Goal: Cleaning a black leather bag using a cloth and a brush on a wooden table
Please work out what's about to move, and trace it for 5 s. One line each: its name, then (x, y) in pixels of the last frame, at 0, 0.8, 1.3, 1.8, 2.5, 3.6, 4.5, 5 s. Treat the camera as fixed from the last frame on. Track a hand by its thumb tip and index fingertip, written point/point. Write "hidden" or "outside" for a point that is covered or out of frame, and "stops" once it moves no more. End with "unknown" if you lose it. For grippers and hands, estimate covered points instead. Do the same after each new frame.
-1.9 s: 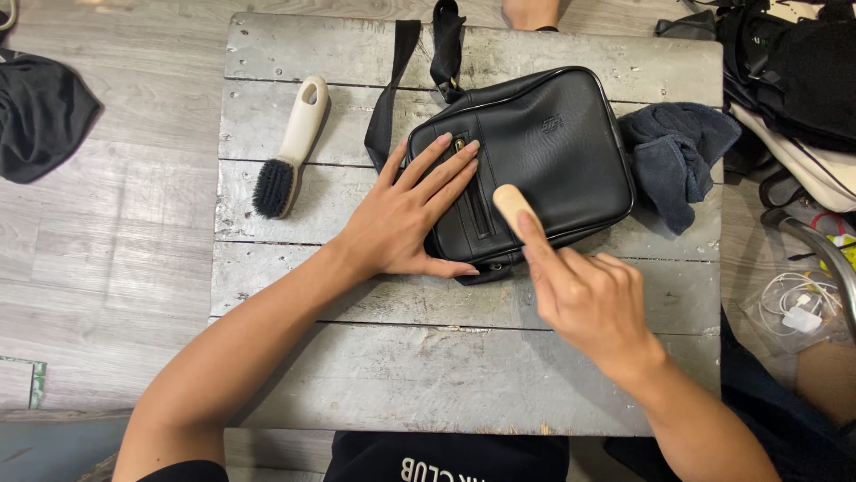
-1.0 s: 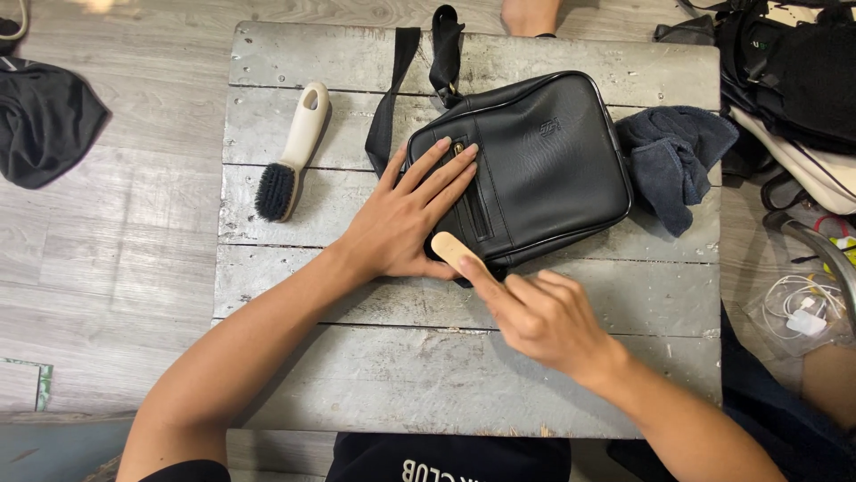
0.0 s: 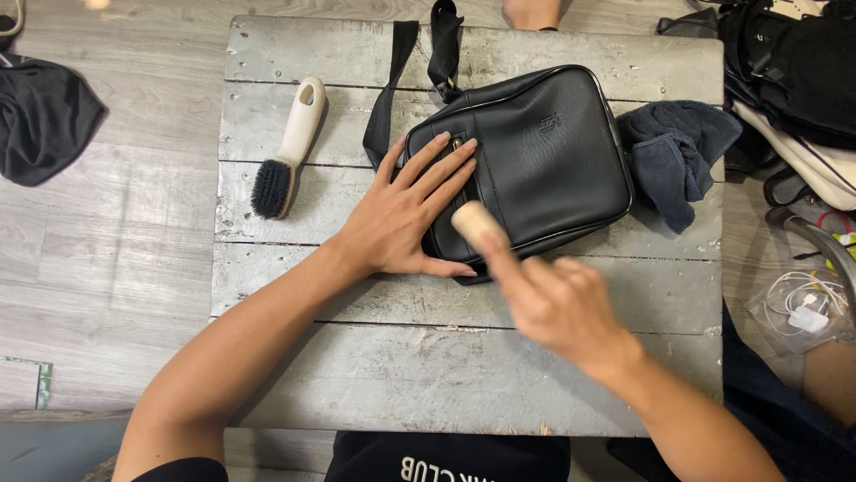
black leather shoulder bag: (519, 167) (518, 169) (521, 188) (522, 194) (521, 193) (526, 194) stops
small wooden brush: (495, 248) (547, 206) (500, 254) (541, 202) (497, 193) (474, 208) (511, 222) (488, 263)
left hand: (471, 277)/(474, 163) (466, 227)/(438, 118) (478, 265)/(426, 138) (474, 254)/(430, 143) (477, 258)/(437, 143) (417, 182)/(445, 151) (440, 179)/(446, 153) (439, 182)/(443, 150)
right hand: (523, 267)/(487, 235) (548, 236)/(536, 211) (517, 271)/(487, 245) (547, 214)/(531, 177) (508, 216)/(486, 190) (491, 228)/(466, 200) (525, 244)/(499, 216) (517, 271)/(478, 246)

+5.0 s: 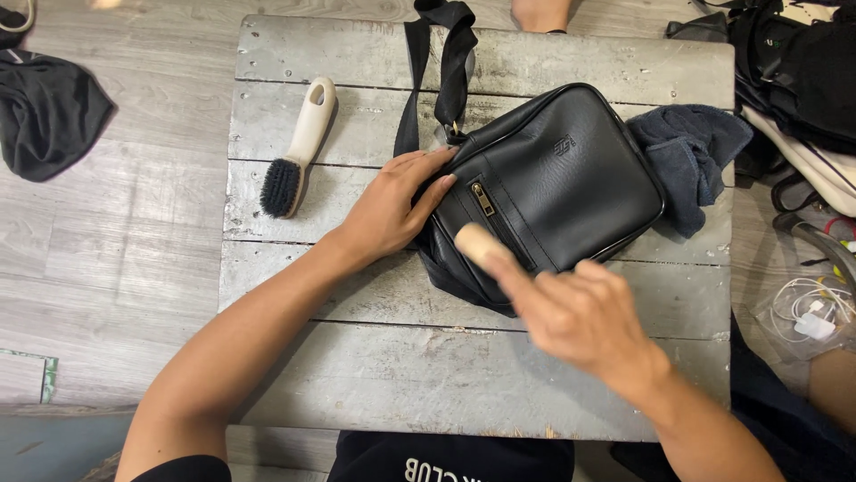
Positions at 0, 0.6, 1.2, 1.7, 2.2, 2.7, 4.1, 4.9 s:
black leather shoulder bag: (542, 194) (544, 195) (541, 195) (540, 194) (520, 174) stops
small wooden brush: (499, 265) (502, 263) (496, 277) (532, 239) (481, 294) (559, 228) (589, 179) (575, 172)
left hand: (451, 183)/(455, 151) (461, 190)/(421, 197) (465, 198)/(424, 191) (458, 183)/(423, 197) (437, 160)/(410, 174) (436, 162)/(409, 177) (438, 165)/(406, 178) (436, 170)/(402, 182)
right hand: (527, 274)/(489, 248) (527, 283)/(500, 255) (515, 301)/(484, 265) (544, 257)/(527, 222) (511, 310)/(474, 283) (570, 247)/(544, 213) (598, 209)/(577, 170) (604, 199)/(564, 162)

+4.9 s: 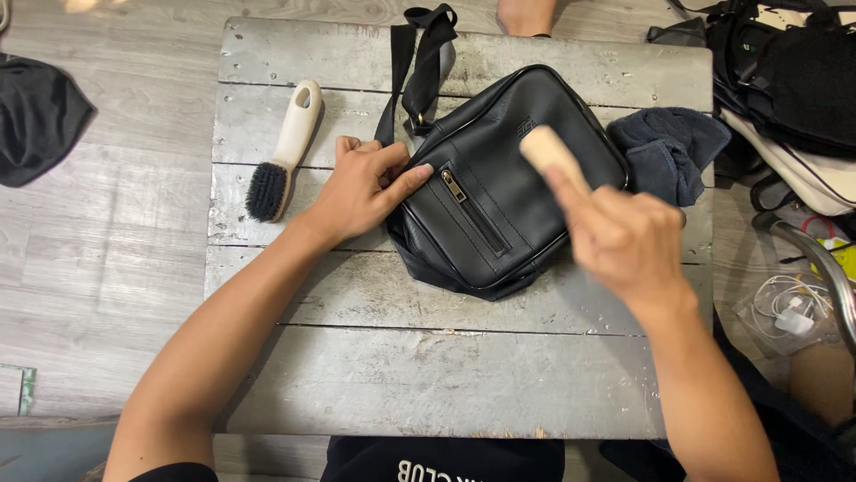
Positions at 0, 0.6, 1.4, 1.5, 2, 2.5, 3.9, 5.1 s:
small wooden brush: (563, 173) (557, 154) (519, 128) (547, 102) (463, 193) (448, 209) (481, 265) (522, 258)
left hand: (426, 171)/(392, 184) (426, 172)/(392, 184) (427, 173)/(398, 182) (427, 173)/(398, 182) (415, 163)/(398, 182) (413, 159)/(396, 181) (424, 166)/(402, 179) (425, 167)/(393, 184)
right hand: (591, 199)/(552, 163) (578, 179)/(544, 143) (538, 154)/(507, 109) (550, 136)/(533, 89) (477, 217)/(449, 189) (465, 229)/(432, 195) (498, 287)/(470, 262) (541, 277)/(505, 254)

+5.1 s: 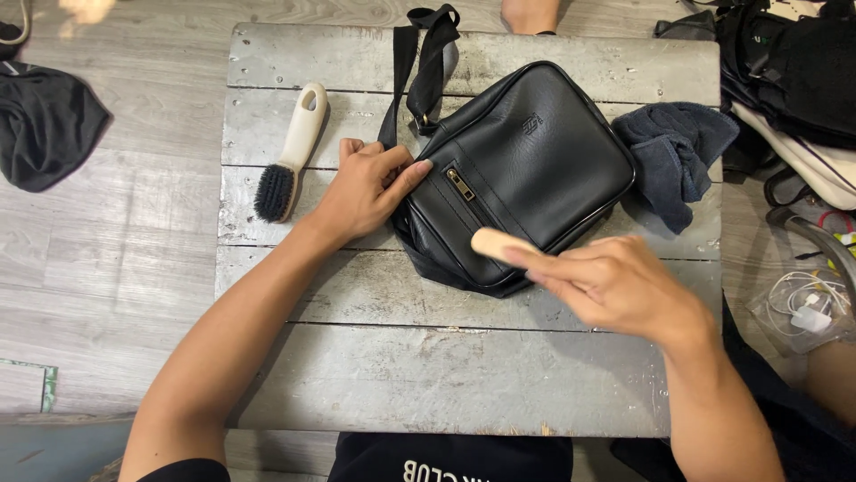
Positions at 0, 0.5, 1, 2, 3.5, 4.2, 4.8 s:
small wooden brush: (523, 257) (537, 214) (565, 174) (494, 166) (530, 256) (518, 172) (430, 292)
right hand: (543, 276)/(506, 253) (552, 231)/(529, 209) (573, 195)/(552, 155) (504, 185)/(473, 146) (549, 282)/(517, 254) (530, 177)/(500, 138) (458, 309)/(413, 293)

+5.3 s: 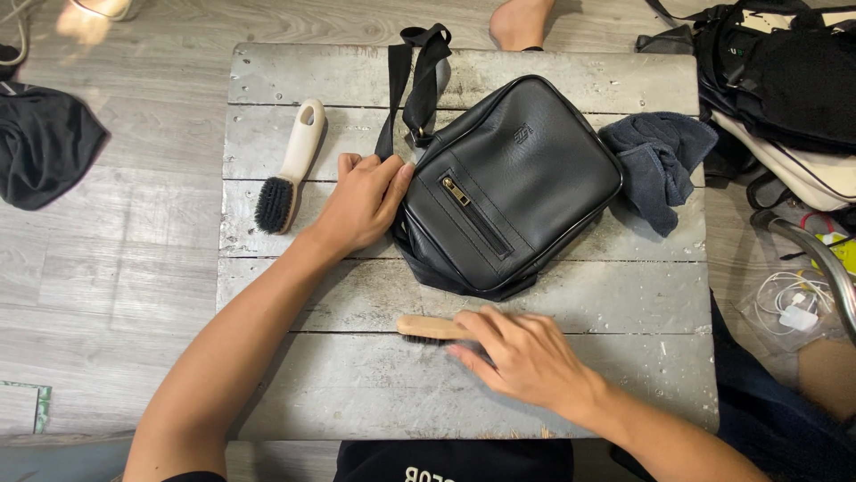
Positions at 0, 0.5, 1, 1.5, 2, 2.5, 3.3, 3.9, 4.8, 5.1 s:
dark blue-grey cloth: (657, 163) (657, 163) (604, 160) (550, 163) (480, 221) (525, 150) (497, 196) (462, 248) (456, 257) (449, 247)
left hand: (410, 172)/(395, 192) (410, 173)/(394, 193) (426, 182)/(395, 197) (426, 191)/(404, 196) (425, 184)/(408, 193) (426, 188)/(404, 195) (415, 188)/(402, 199) (418, 188)/(405, 194) (419, 191)/(408, 198) (420, 193)/(411, 198)
right hand: (451, 354)/(460, 323) (627, 163)/(665, 116) (613, 149)/(606, 134) (516, 160)/(512, 142) (413, 256)/(393, 234) (546, 102)/(531, 102) (495, 151)/(491, 143) (501, 250)/(496, 233) (479, 232)/(483, 232) (474, 215)/(470, 219)

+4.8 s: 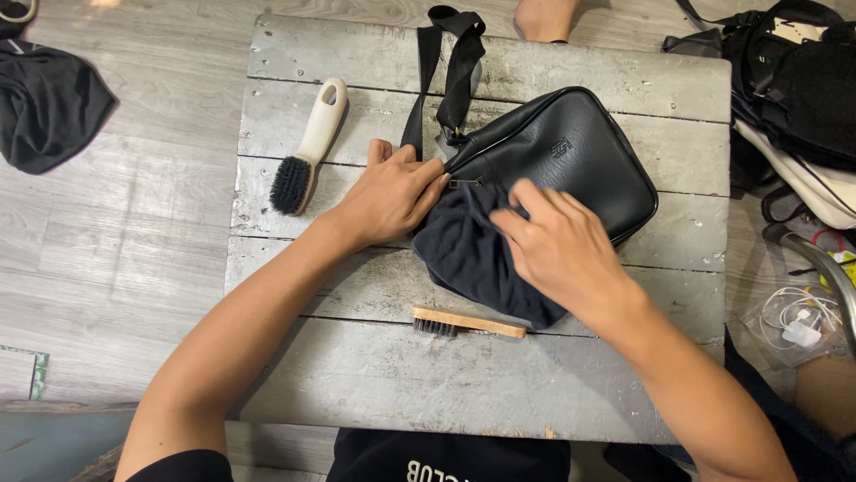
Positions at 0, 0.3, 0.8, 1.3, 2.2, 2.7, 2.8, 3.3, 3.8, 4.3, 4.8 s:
dark blue-grey cloth: (484, 252) (479, 241) (475, 254) (480, 249) (487, 253) (476, 262) (497, 263) (522, 237) (519, 238) (549, 225) (580, 211)
right hand: (503, 227)/(507, 228) (500, 210)/(495, 213) (506, 255)/(498, 247) (492, 213)/(495, 197) (500, 249)/(508, 243) (505, 279)/(511, 270) (535, 269)/(542, 263) (502, 224)/(511, 218) (517, 231)/(529, 228) (581, 193)/(594, 190) (647, 158)/(653, 180)

